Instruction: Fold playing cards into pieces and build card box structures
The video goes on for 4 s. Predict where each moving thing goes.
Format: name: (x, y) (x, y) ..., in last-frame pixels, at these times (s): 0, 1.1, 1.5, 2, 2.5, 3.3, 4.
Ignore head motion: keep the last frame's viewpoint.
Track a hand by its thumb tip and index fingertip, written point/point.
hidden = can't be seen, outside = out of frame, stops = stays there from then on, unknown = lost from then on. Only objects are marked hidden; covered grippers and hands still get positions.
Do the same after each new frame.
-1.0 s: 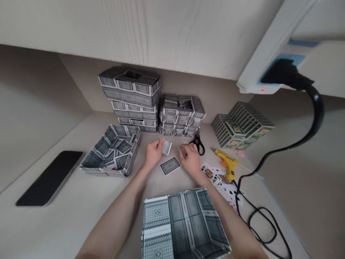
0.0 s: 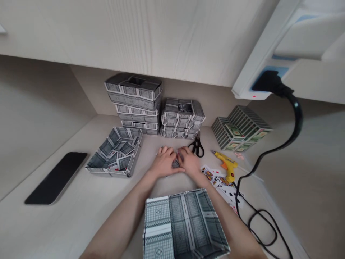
four of hearts playing card: (175, 165) (175, 165) (180, 166) (181, 164) (174, 162) (166, 150) (180, 149)
red hearts playing card: (178, 156) (185, 167) (189, 164) (187, 163) (184, 149) (173, 164) (184, 147)
left hand: (184, 171)/(175, 162) (180, 156)/(177, 157) (185, 170)/(183, 163) (186, 174)/(181, 160) (178, 152)/(173, 154) (159, 142)/(158, 144) (183, 162)/(184, 162)
right hand: (179, 155)/(178, 150) (184, 149)/(185, 151) (197, 145)/(191, 154) (198, 145)/(192, 153) (193, 145)/(191, 148) (177, 157)/(173, 157) (183, 149)/(181, 146)

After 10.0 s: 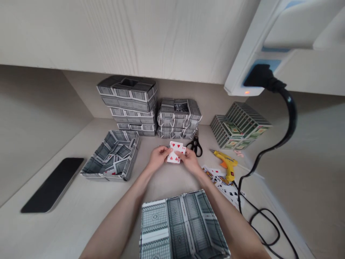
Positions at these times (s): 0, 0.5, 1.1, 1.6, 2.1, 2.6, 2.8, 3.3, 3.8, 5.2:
left hand: (172, 149)/(169, 155) (172, 155)/(171, 154) (170, 153)/(167, 157) (171, 151)/(166, 159) (169, 150)/(168, 158) (168, 149)/(168, 156) (167, 149)/(167, 156) (164, 144)/(167, 152) (169, 148)/(169, 152) (168, 150)/(164, 156)
right hand: (176, 153)/(175, 150) (176, 154)/(176, 151) (174, 154)/(175, 152) (174, 155)/(174, 152) (173, 156)/(173, 154) (172, 157)/(173, 155) (172, 158)/(173, 157) (176, 154)/(174, 153) (178, 152)/(176, 152) (180, 150)/(175, 149)

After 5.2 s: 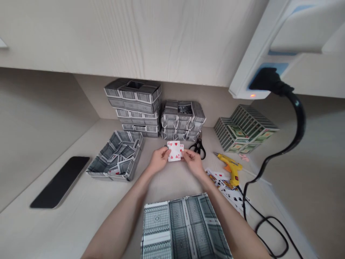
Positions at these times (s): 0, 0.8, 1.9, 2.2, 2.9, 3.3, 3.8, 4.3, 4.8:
four of hearts playing card: (174, 151) (180, 153) (182, 156) (182, 157) (179, 151) (182, 151) (181, 152) (180, 152) (178, 151)
left hand: (171, 151)/(167, 157) (176, 157)/(175, 161) (179, 161)/(177, 163) (179, 161)/(177, 163) (175, 156)/(174, 160) (176, 158)/(175, 161) (178, 159)/(175, 164) (177, 158)/(175, 164) (177, 154)/(174, 160)
right hand: (183, 152)/(179, 150) (184, 154)/(182, 153) (186, 153)/(185, 154) (187, 152)/(186, 156) (184, 153)/(181, 155) (184, 154)/(182, 153) (183, 155)/(184, 158) (185, 154)/(182, 154) (186, 149)/(182, 151)

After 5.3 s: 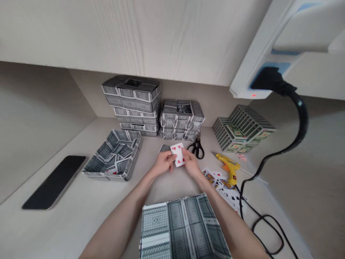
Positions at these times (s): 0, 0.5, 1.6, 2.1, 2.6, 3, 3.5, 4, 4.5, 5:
four of hearts playing card: (178, 155) (177, 155) (177, 156) (176, 157) (175, 158) (177, 159) (174, 162) (172, 160) (172, 162) (170, 161)
left hand: (178, 156)/(175, 162) (177, 154)/(176, 151) (173, 152)/(175, 148) (172, 153)/(174, 151) (172, 152)/(173, 151) (171, 153)/(175, 153) (172, 154)/(177, 155) (172, 150)/(173, 154) (175, 152)/(172, 155) (173, 149)/(171, 155)
right hand: (183, 150)/(178, 155) (182, 151)/(180, 152) (182, 151)/(179, 151) (181, 152)/(181, 153) (180, 153)/(180, 153) (180, 155)/(181, 153) (179, 152)/(181, 155) (177, 153)/(179, 156) stops

